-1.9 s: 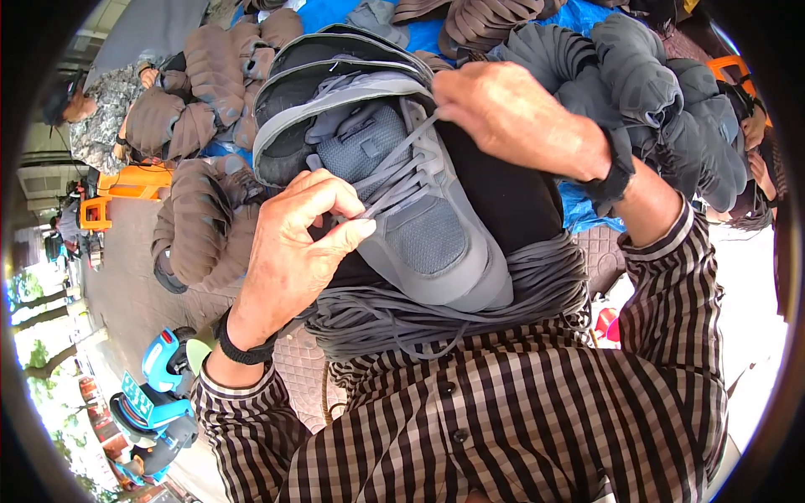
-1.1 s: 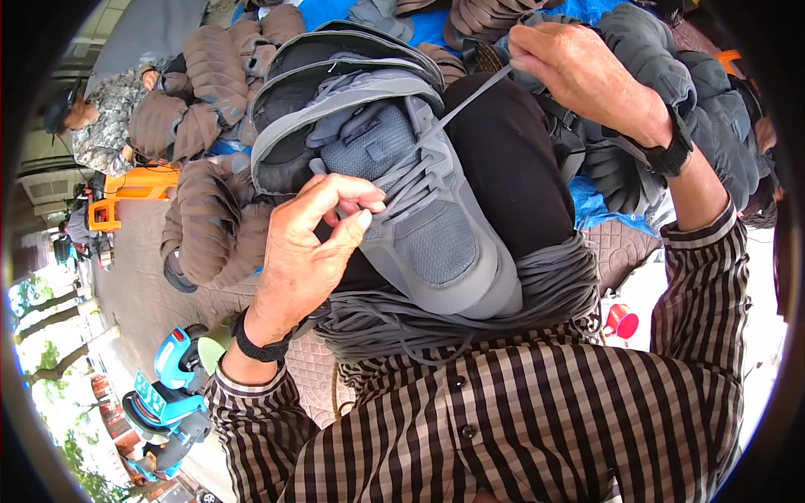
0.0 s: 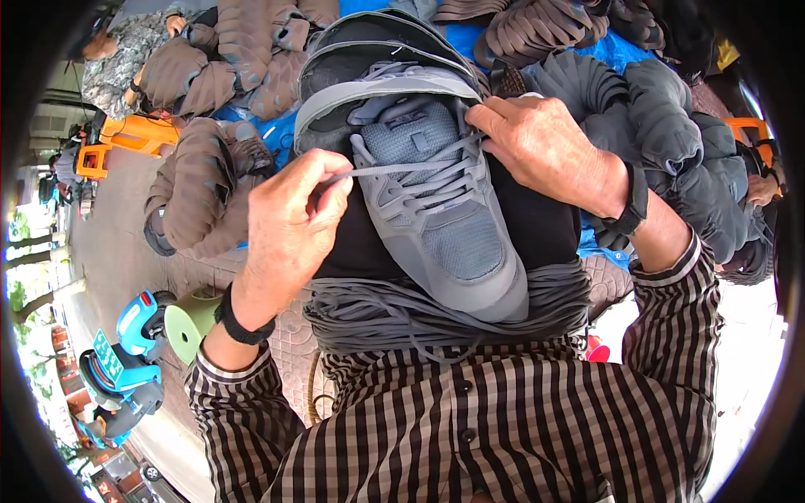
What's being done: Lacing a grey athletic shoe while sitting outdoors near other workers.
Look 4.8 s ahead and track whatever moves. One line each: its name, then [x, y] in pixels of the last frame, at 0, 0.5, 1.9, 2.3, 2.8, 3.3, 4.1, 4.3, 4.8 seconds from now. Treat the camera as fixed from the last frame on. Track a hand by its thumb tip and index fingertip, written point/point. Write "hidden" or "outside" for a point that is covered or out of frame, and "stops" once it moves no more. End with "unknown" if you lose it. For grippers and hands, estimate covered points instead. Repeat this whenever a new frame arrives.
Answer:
grey shoelace: [430, 179] [433, 175] [432, 186] [431, 188] [433, 194] [431, 186] [426, 183] [427, 184] [409, 178]
left hand: [345, 184]/[340, 172] [348, 180]/[348, 167] [381, 206]/[388, 189] [380, 212]/[384, 204] [398, 224]/[388, 217] [386, 199]/[388, 189] [333, 182]/[344, 178] [351, 180]/[358, 175] [368, 173]/[369, 164]
right hand: [496, 143]/[480, 116] [465, 121]/[497, 129] [502, 144]/[497, 133] [485, 125]/[489, 118] [551, 67]/[563, 64] [454, 165]/[443, 153] [468, 159]/[464, 138] [464, 146]/[458, 127] [429, 211]/[430, 199]

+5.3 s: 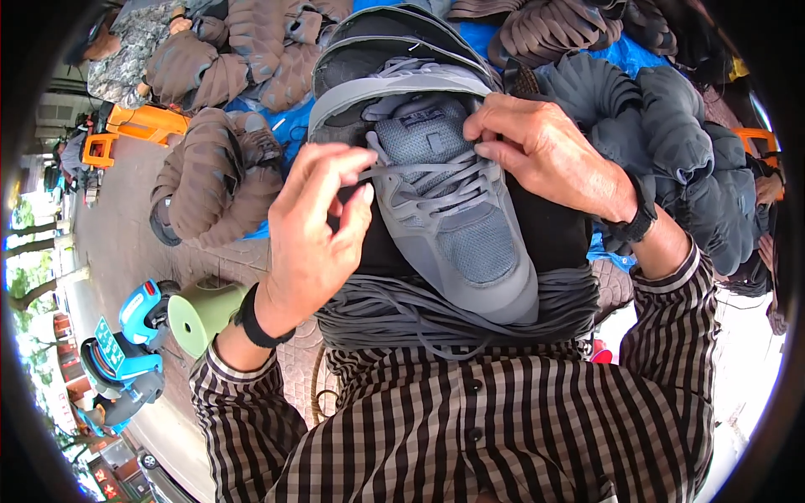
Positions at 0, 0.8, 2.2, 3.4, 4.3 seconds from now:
left hand: [359, 186]/[369, 157] [395, 196]/[387, 190] [397, 199]/[406, 171] [395, 179]/[414, 160] [378, 198]/[400, 170]
right hand: [485, 149]/[481, 136] [490, 159]/[497, 146] [538, 114]/[549, 115] [557, 63]/[555, 54] [630, 81]/[625, 71]

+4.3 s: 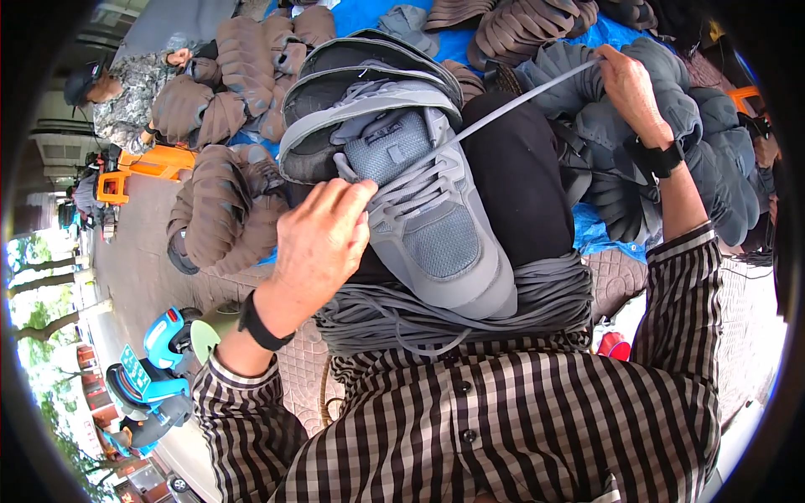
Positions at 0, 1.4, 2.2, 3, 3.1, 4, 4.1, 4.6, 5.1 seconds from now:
left hand: [355, 215]/[369, 187] [259, 285]/[256, 288] [251, 276]/[249, 274] [323, 211]/[314, 203] [349, 191]/[339, 182] [359, 183]/[357, 166] [363, 179]/[363, 163] [346, 195]/[356, 174] [339, 195]/[352, 184]
right hand: [600, 59]/[594, 49] [468, 134]/[472, 133] [460, 140]/[459, 134] [451, 137]/[448, 128] [452, 138]/[451, 129] [452, 138]/[445, 126] [453, 137]/[443, 124] [477, 101]/[449, 91] [455, 139]/[446, 131]

